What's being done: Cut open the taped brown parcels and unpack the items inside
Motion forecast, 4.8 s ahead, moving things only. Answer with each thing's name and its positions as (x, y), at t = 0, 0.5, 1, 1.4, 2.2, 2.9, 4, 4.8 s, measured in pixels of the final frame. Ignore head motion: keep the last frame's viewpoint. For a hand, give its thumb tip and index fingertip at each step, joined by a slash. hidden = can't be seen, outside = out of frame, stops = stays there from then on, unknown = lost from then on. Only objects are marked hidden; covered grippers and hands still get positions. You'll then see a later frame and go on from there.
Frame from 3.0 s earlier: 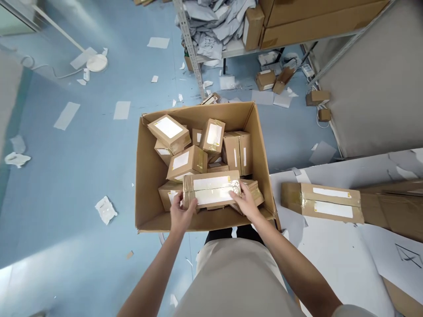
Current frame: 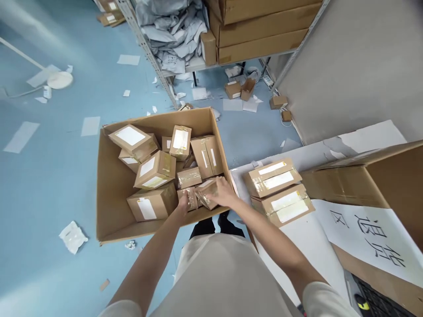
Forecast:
small taped brown parcel with white labels: (211, 192) (210, 190) (193, 190) (212, 213) (296, 269) (291, 263) (290, 258) (299, 262)
right hand: (216, 186)/(218, 179) (202, 188)/(216, 176) (209, 185)/(210, 181) (238, 239)/(245, 221) (327, 316)/(324, 300) (295, 302)/(301, 290) (294, 300)/(305, 290) (323, 314)/(316, 297)

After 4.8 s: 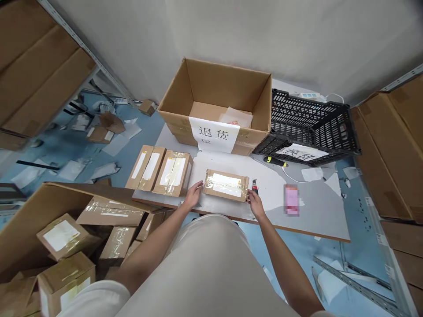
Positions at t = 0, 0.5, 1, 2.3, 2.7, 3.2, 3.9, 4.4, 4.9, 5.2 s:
red and black utility knife: (255, 189) (255, 189) (255, 189) (255, 191) (227, 183) (222, 183) (238, 186) (264, 192) (259, 195) (260, 200)
left hand: (202, 189)/(203, 183) (209, 189)/(209, 186) (204, 185)/(207, 186) (215, 197)/(213, 184) (215, 196)/(223, 191) (215, 196)/(223, 191) (214, 195)/(223, 191) (213, 195)/(222, 192) (227, 200)/(228, 171) (227, 198)/(229, 172)
right hand: (249, 195)/(246, 190) (243, 197)/(241, 192) (247, 190)/(242, 192) (252, 199)/(258, 190) (238, 189)/(228, 178) (235, 188)/(218, 182) (250, 189)/(237, 184) (282, 200)/(263, 191) (265, 204)/(262, 192) (266, 209)/(261, 195)

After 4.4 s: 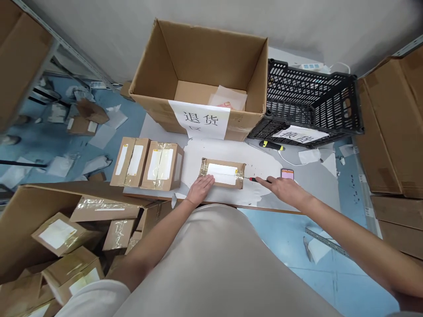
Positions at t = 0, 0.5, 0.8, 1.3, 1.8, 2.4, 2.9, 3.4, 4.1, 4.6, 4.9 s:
red and black utility knife: (258, 180) (254, 182) (254, 188) (260, 201) (240, 174) (241, 201) (253, 170) (251, 182) (247, 184) (248, 197) (260, 199)
left hand: (206, 186)/(216, 181) (221, 189)/(220, 160) (220, 187)/(221, 160) (222, 186)/(220, 160) (214, 185)/(212, 172) (221, 161)/(220, 148) (210, 175)/(201, 175) (220, 188)/(217, 162) stops
right hand: (277, 187)/(258, 178) (259, 191)/(257, 179) (260, 197)/(256, 183) (264, 211)/(263, 197) (239, 179)/(239, 174) (243, 199)/(243, 198) (254, 173)/(253, 169) (257, 193)/(256, 179) (255, 195)/(250, 181) (255, 205)/(249, 192) (262, 208)/(264, 196)

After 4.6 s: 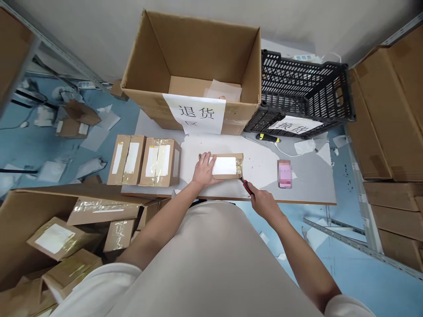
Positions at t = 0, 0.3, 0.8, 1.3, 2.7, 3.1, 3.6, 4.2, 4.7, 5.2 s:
red and black utility knife: (247, 188) (259, 189) (248, 167) (247, 168) (232, 167) (216, 165) (227, 166) (258, 175) (261, 174) (252, 170)
left hand: (222, 181)/(216, 156) (222, 182)/(216, 155) (207, 180)/(203, 169) (203, 171)/(203, 175) (215, 181)/(221, 176) (214, 180)/(220, 176) (214, 180)/(220, 175) (213, 179)/(220, 174) (220, 181)/(221, 169) (221, 179)/(218, 151)
right hand: (254, 195)/(248, 183) (261, 198)/(262, 186) (247, 170)/(246, 168) (245, 170)/(244, 169) (235, 172)/(231, 163) (226, 170)/(212, 163) (236, 170)/(220, 165) (275, 181)/(253, 173) (268, 184)/(264, 169) (258, 180)/(254, 166)

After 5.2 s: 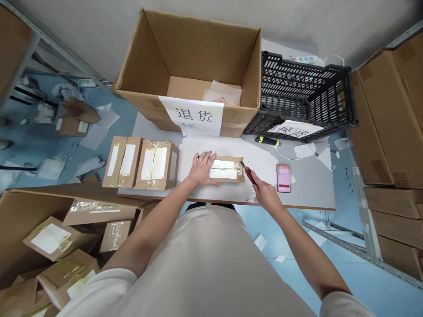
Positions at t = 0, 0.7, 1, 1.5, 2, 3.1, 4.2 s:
red and black utility knife: (250, 175) (246, 178) (270, 197) (241, 168) (242, 168) (254, 157) (250, 178)
left hand: (219, 184)/(216, 155) (219, 181)/(215, 153) (221, 178)/(214, 150) (218, 185)/(209, 169) (214, 181)/(208, 166) (209, 177)/(200, 166) (223, 185)/(218, 157)
right hand: (255, 186)/(253, 171) (250, 198)/(246, 182) (274, 206)/(274, 193) (241, 173)/(240, 170) (242, 174)/(241, 171) (254, 170)/(255, 162) (256, 188)/(254, 175)

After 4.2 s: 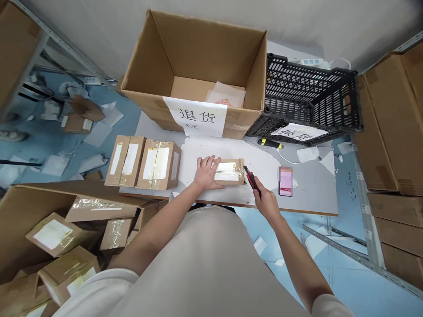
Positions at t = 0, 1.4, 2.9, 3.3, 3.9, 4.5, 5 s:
red and black utility knife: (252, 180) (247, 193) (250, 199) stops
left hand: (224, 186)/(221, 158) (225, 187)/(221, 159) (218, 199)/(222, 181) (222, 200)/(223, 179) (216, 196)/(220, 180) (203, 186)/(204, 161) (200, 181)/(204, 158)
right hand: (258, 191)/(256, 177) (257, 204)/(252, 188) (232, 176)/(233, 160) (224, 170)/(218, 159) (228, 151)/(228, 146) (228, 185)/(228, 176) (229, 196)/(227, 192)

